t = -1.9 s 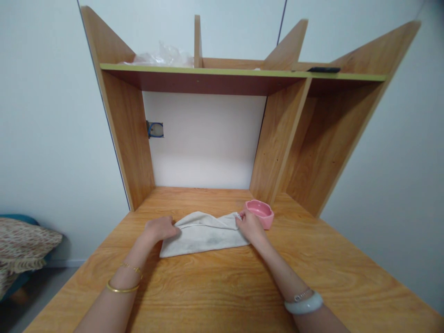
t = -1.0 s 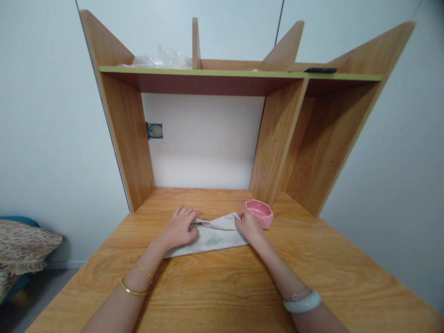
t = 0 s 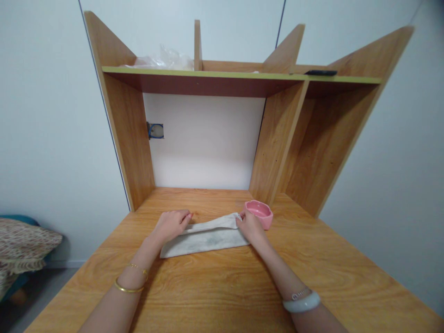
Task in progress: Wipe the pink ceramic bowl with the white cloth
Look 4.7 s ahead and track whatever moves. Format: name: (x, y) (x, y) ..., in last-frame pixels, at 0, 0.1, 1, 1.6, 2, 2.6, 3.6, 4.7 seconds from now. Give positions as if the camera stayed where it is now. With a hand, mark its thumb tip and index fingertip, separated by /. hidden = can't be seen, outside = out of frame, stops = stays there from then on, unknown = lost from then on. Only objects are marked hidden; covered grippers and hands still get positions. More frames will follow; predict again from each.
white cloth: (207, 237) (207, 236) (210, 234) (211, 234) (210, 233) (210, 233) (210, 232) (185, 237)
left hand: (192, 216)/(189, 223) (189, 211)/(186, 220) (178, 217)/(185, 214) (179, 238)/(191, 225) (178, 229)/(186, 221) (169, 222)/(178, 227) (192, 227)/(202, 227) (169, 205)/(173, 204)
right hand: (238, 220)/(238, 219) (238, 220)/(238, 219) (241, 217)/(241, 217) (242, 215)/(242, 217) (243, 215)/(243, 218) (243, 217)/(243, 218) (220, 205)/(221, 207) (171, 221)/(175, 229)

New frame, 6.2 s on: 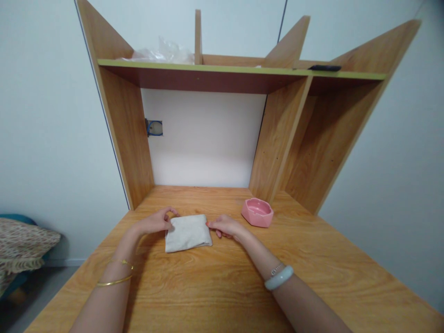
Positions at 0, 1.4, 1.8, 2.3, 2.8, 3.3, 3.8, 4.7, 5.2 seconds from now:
white cloth: (189, 233) (273, 242) stops
left hand: (171, 230)/(178, 219) (188, 224)/(195, 220) (197, 225)/(200, 212) (195, 234)/(204, 216) (202, 231)/(203, 217) (203, 229)/(203, 215) (204, 229)/(203, 218) (205, 232)/(204, 221) (205, 233)/(203, 221)
right hand: (207, 225)/(217, 235) (282, 225)/(289, 231) (214, 231)/(214, 219) (210, 235)/(216, 222) (210, 237)/(215, 221) unknown

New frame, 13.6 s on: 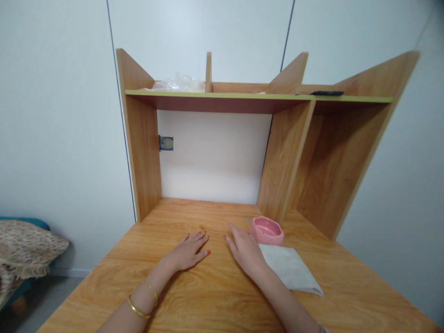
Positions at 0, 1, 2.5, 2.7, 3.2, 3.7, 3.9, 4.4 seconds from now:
pink ceramic bowl: (267, 231) (265, 231) (223, 241) (220, 243) (218, 245) (184, 218) (165, 218) (157, 221)
right hand: (229, 237)/(229, 225) (279, 226)/(284, 226) (239, 234)/(231, 225) (235, 237)/(227, 228) (231, 238)/(224, 230) stops

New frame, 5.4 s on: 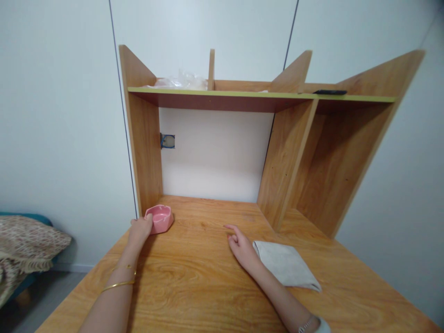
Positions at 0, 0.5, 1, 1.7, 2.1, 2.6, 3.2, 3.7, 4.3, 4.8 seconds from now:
white cloth: (286, 265) (286, 265) (286, 265) (286, 265) (290, 268) (275, 252) (211, 255) (196, 260) (149, 252) (146, 251)
right hand: (230, 239)/(224, 229) (230, 239)/(223, 230) (229, 239)/(223, 230) (238, 238)/(237, 226) (253, 250)/(253, 232) (248, 244)/(238, 230) (211, 265)/(205, 238) (220, 247)/(218, 225) (224, 246)/(220, 228) (221, 250)/(222, 233)

